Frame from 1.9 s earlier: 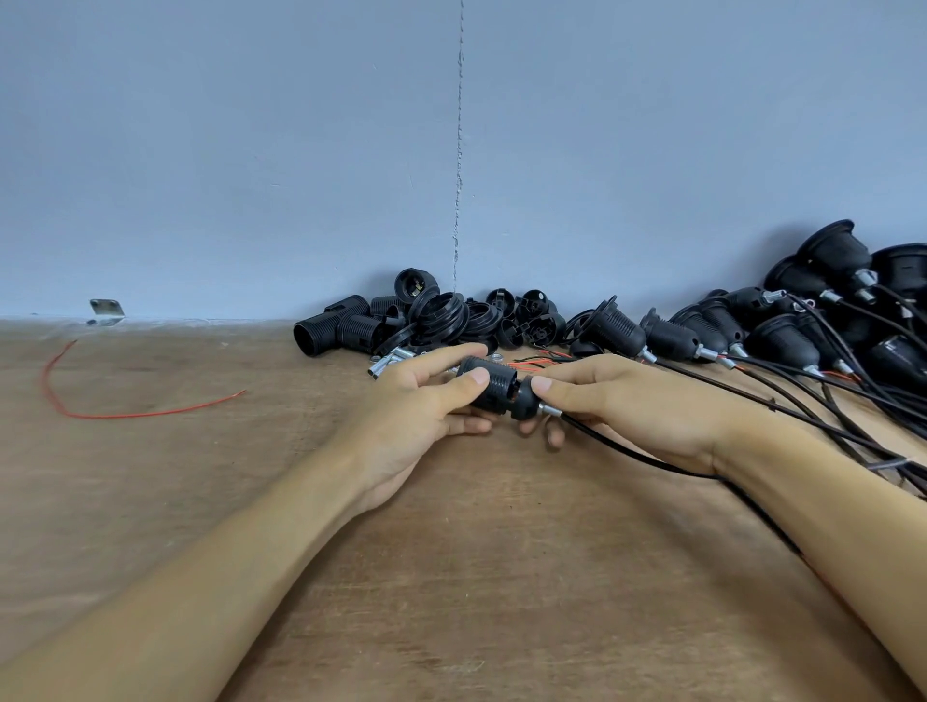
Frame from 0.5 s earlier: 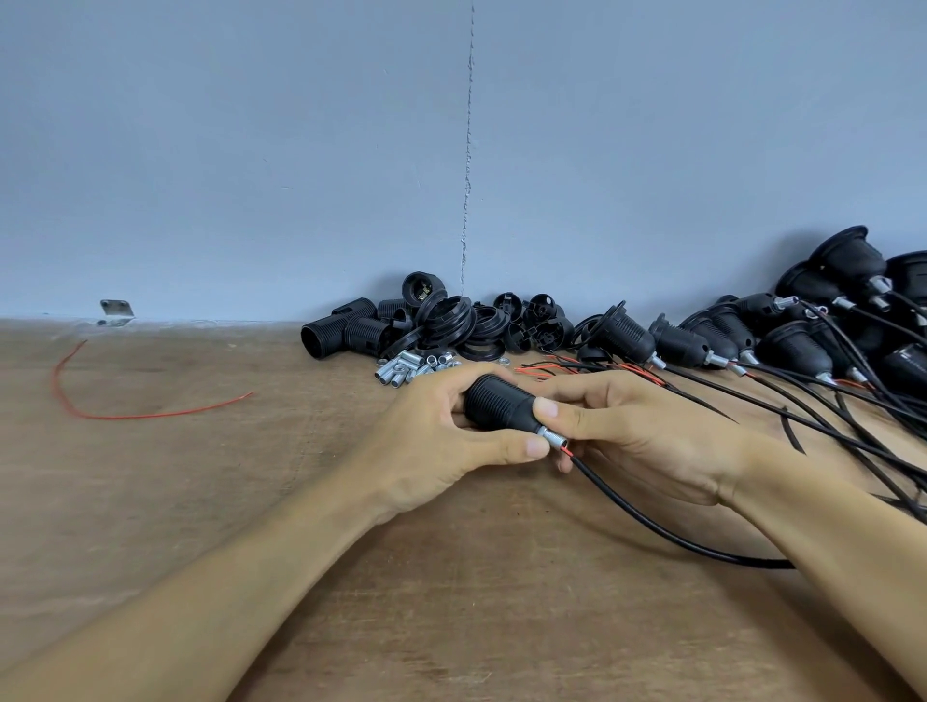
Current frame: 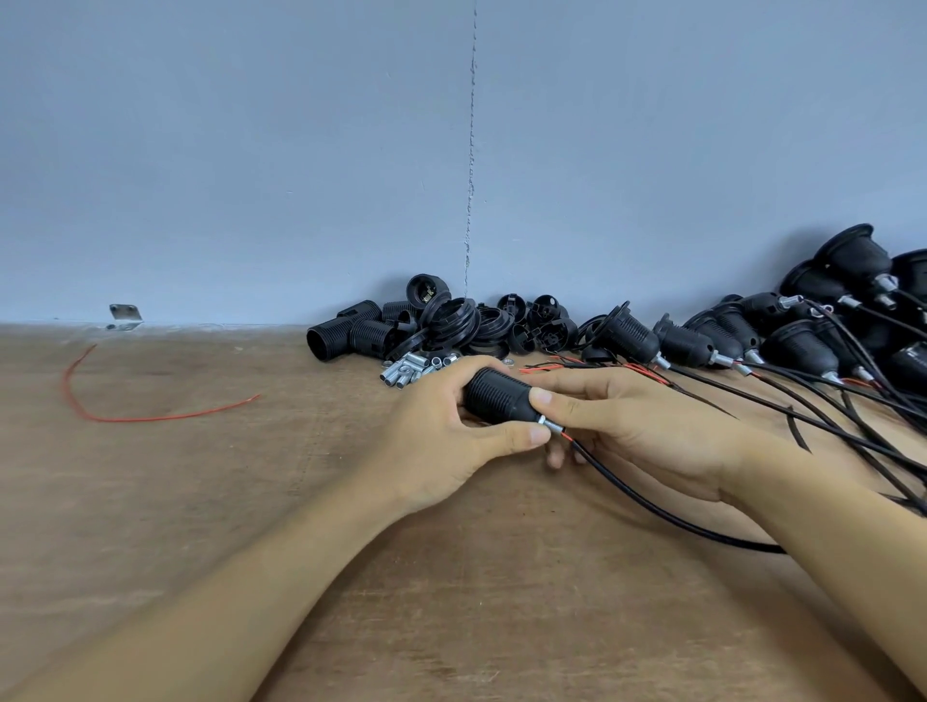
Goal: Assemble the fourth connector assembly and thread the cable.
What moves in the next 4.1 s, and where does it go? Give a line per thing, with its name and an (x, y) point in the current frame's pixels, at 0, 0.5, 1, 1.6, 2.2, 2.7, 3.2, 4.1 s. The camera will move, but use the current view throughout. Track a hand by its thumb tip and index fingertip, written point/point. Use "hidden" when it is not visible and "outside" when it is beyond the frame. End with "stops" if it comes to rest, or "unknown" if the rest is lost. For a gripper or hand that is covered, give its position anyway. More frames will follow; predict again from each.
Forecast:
black threaded lamp socket with cable: (501, 398) (520, 400) (498, 400) (511, 397) (506, 386) (511, 386) (505, 371) (504, 379)
black plastic socket ring: hidden hidden hidden (471, 283) (452, 355) (474, 380) (472, 358) (472, 370)
left hand: (547, 435)/(529, 391) (515, 432)/(521, 380) (500, 419)/(500, 378) (493, 410)/(502, 369) (447, 336)/(464, 365) (468, 347)/(492, 380) (471, 345)/(484, 338) (470, 352)/(469, 347)
right hand: (531, 396)/(496, 390) (540, 410)/(517, 361) (479, 329)/(468, 339) (468, 304)/(478, 300) (505, 390)/(501, 340) (528, 403)/(510, 361) (530, 375)/(513, 373) (528, 381)/(513, 382)

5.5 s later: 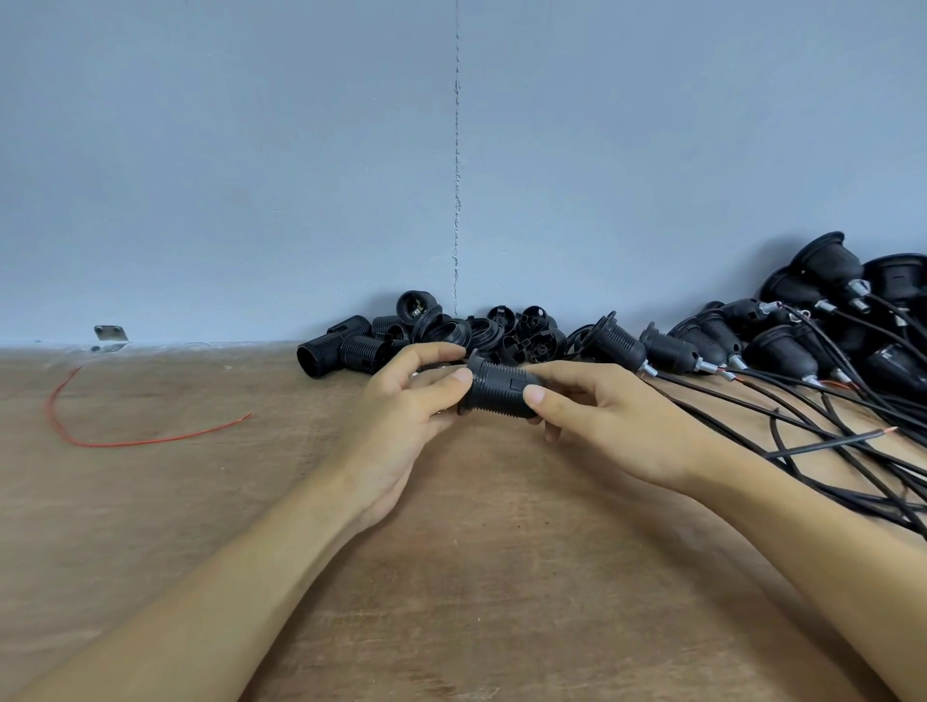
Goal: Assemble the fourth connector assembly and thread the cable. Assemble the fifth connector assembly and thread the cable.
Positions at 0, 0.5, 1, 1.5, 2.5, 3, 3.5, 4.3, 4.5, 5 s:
black threaded lamp socket with cable: (501, 389) (508, 390) (515, 390) (513, 399) (520, 398) (524, 400) (526, 401) (618, 286) (636, 304) (609, 313)
black plastic socket ring: (468, 382) (475, 385) (482, 383) (479, 396) (488, 395) (493, 397) (497, 398) (599, 274) (618, 299) (602, 307)
left hand: (465, 377)/(472, 358) (473, 381)/(483, 347) (478, 394)/(490, 347) (447, 347)/(475, 350) (456, 345)/(493, 343) (440, 339)/(479, 340) (426, 335)/(470, 346) (489, 369)/(504, 409) (501, 382)/(511, 415) (508, 402)/(512, 436)
right hand: (526, 391)/(502, 388) (534, 375)/(520, 409) (523, 400)/(520, 395) (519, 410)/(520, 404) (521, 414)/(530, 404) (523, 418)/(531, 406) (528, 418)/(527, 396) (626, 312)/(646, 279) (654, 331)/(667, 288) (540, 385)/(521, 363)

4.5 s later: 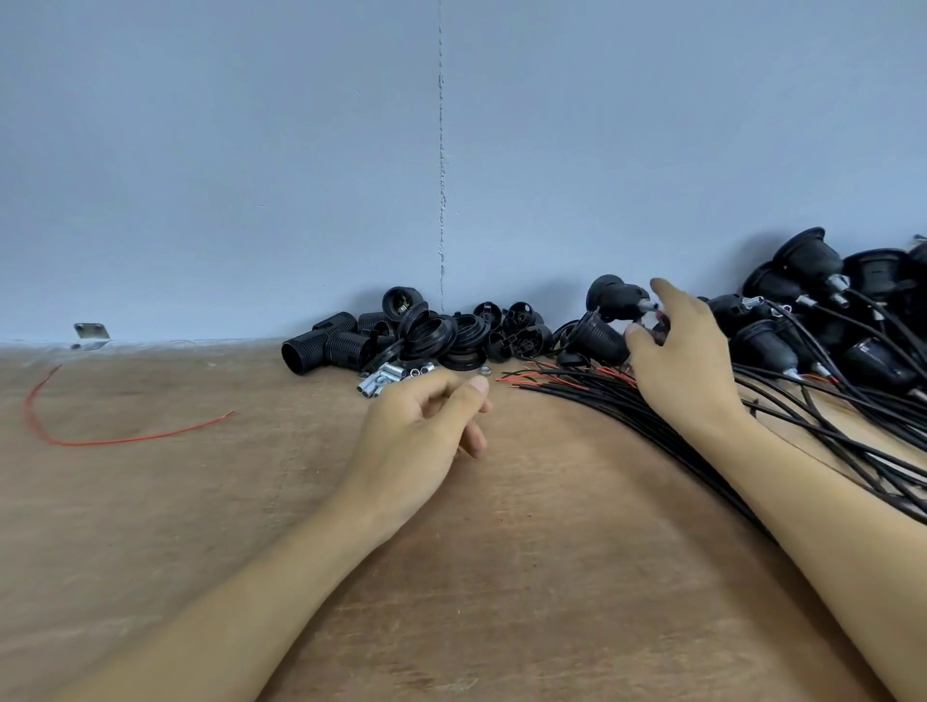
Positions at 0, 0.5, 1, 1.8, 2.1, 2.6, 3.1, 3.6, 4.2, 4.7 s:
black threaded lamp socket with cable: (620, 300) (593, 309) stops
small black socket cap: hidden hidden hidden (490, 401) hidden hidden hidden hidden hidden (508, 430)
left hand: (483, 377)/(493, 410) (491, 397)/(495, 431) (450, 393)/(460, 388) (391, 411)/(399, 375) (394, 412)/(392, 375) (387, 407)/(389, 391) (403, 396)/(409, 397) (410, 412)/(404, 413) (412, 405)/(384, 416) (411, 403)/(396, 411)
right hand: (637, 325)/(650, 283) (524, 380)/(505, 358) (472, 363)/(479, 336) (476, 366)/(490, 390) (462, 386)/(462, 383) (415, 383)/(395, 375) (414, 386)/(407, 377) (426, 379)/(412, 374) (403, 385)/(398, 378) (407, 368)/(411, 363)

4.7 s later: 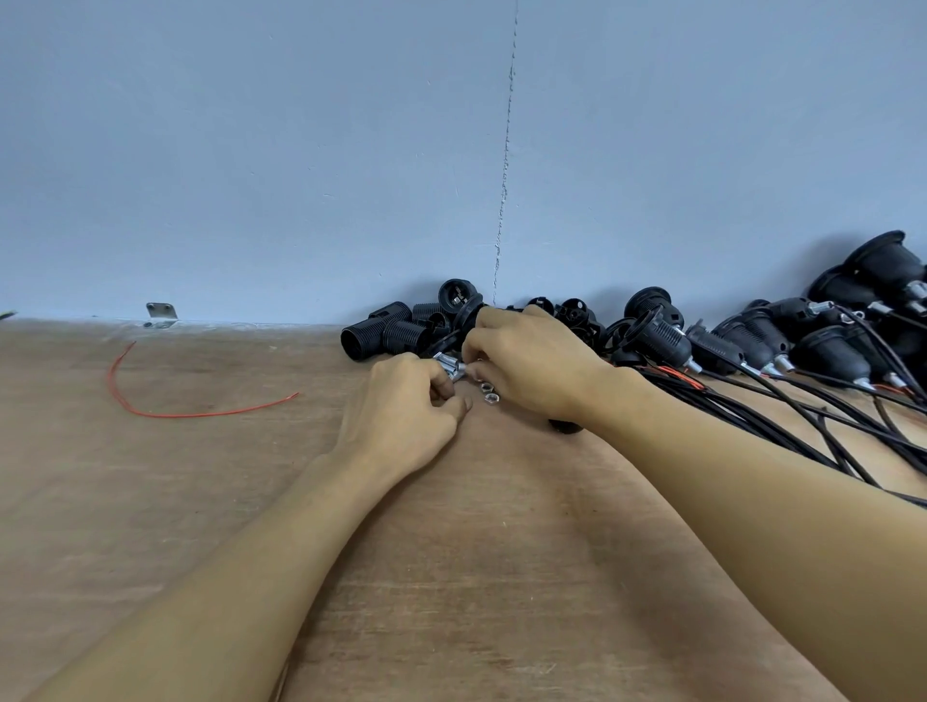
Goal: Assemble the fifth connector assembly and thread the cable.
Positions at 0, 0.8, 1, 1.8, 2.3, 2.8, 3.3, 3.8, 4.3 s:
small silver nut: hidden (495, 381) (500, 378) (511, 375) (519, 384) (512, 378) (515, 381) (527, 380) (528, 380)
short silver threaded tube: (465, 372) (504, 383) (523, 382) (521, 377) (529, 384) (526, 377) (527, 381) (536, 384) (537, 382)
left hand: (468, 394)/(454, 400) (491, 380)/(513, 375) (492, 382)/(515, 376) (507, 376)/(518, 376) (519, 394)/(522, 375) (508, 385)/(513, 374) (515, 393)/(517, 371) (528, 391)/(528, 344) (525, 389)/(532, 339)
right hand: (465, 359)/(468, 355) (510, 384)/(505, 380) (525, 386)/(517, 372) (521, 380)/(517, 372) (541, 343)/(536, 414) (536, 339)/(534, 384) (546, 330)/(537, 393) (541, 345)/(543, 398) (540, 348)/(537, 390)

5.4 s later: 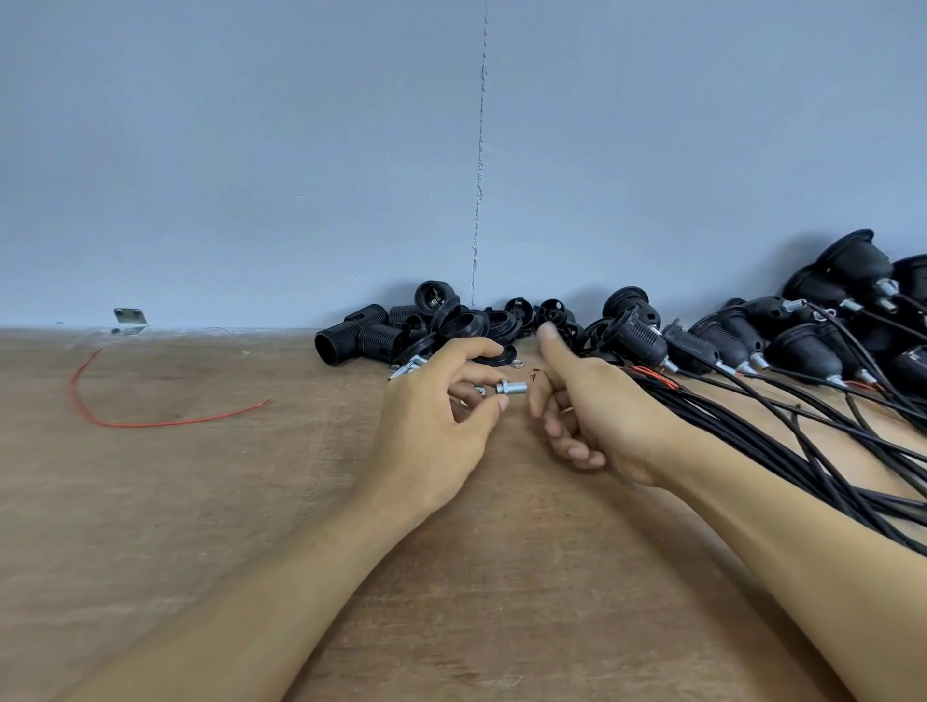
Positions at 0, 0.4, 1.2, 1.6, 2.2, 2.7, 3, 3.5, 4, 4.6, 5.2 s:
small black socket cap: hidden hidden (526, 422) (488, 381) (481, 374) (487, 375) (485, 376) (495, 387) (502, 387) (512, 377) (506, 384)
small silver nut: (504, 388) (498, 382) (519, 370) (526, 349) (499, 367) (505, 370) (504, 371) (512, 384) (520, 383) (529, 370) (522, 370)
short silver threaded tube: (513, 388) (504, 382) (523, 370) (530, 349) (505, 367) (510, 370) (512, 371) (518, 384) (524, 383) (532, 370) (526, 370)
left hand: (502, 396)/(509, 349) (493, 392)/(496, 343) (523, 441)/(530, 411) (496, 386)/(491, 405) (478, 370)/(479, 388) (488, 379)/(474, 395) (488, 380)/(471, 388) (499, 383)/(482, 367) (505, 363)/(520, 380) (525, 384)/(516, 360) (519, 371)/(515, 367)
right hand: (530, 329)/(529, 403) (511, 365)/(511, 389) (529, 354)/(528, 374) (539, 349)/(530, 353) (515, 367)/(512, 362) (517, 349)/(521, 380) (518, 346)/(524, 388) (513, 359)/(526, 407) (524, 341)/(546, 394) stops

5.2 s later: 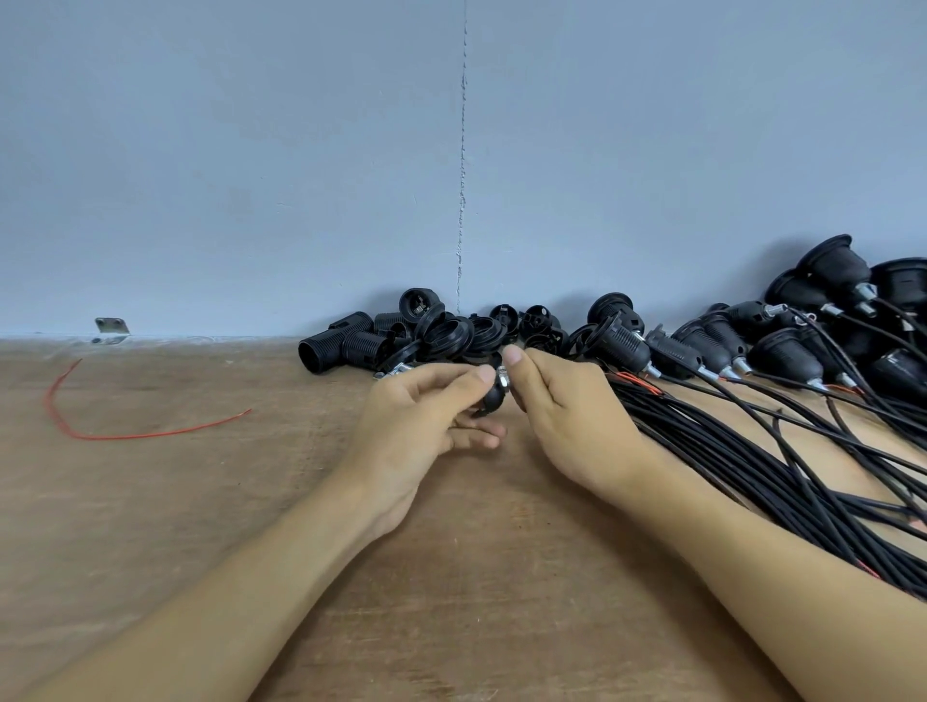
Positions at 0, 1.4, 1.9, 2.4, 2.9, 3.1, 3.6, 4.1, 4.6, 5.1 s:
small black socket cap: (487, 392) (497, 392) (509, 427) (487, 410) (454, 390) (453, 385) (445, 386) (448, 387) (453, 385) (472, 389)
small silver nut: (503, 378) (516, 394) hidden hidden hidden hidden hidden hidden hidden hidden
short silver threaded tube: (507, 378) (522, 394) hidden hidden hidden hidden hidden hidden hidden hidden
black cable with red and black wire ends: hidden (644, 423) (668, 439) (645, 422) (662, 463) (689, 472) (690, 461) (678, 459) (671, 456) (683, 451)
left hand: (498, 379)/(496, 375) (513, 405)/(497, 363) (527, 450)/(526, 396) (502, 427)/(505, 392) (470, 410)/(460, 365) (473, 407)/(462, 362) (469, 404)/(455, 362) (471, 407)/(460, 362) (475, 405)/(459, 356) (486, 407)/(480, 350)
right hand: (507, 349)/(534, 406) (519, 336)/(536, 413) (628, 413)/(627, 411) (617, 404)/(613, 406) (556, 377)/(552, 383) (539, 367)/(541, 380) (534, 364)/(540, 379) (530, 363)/(537, 378) (530, 367)/(537, 384) (526, 369)/(537, 392)

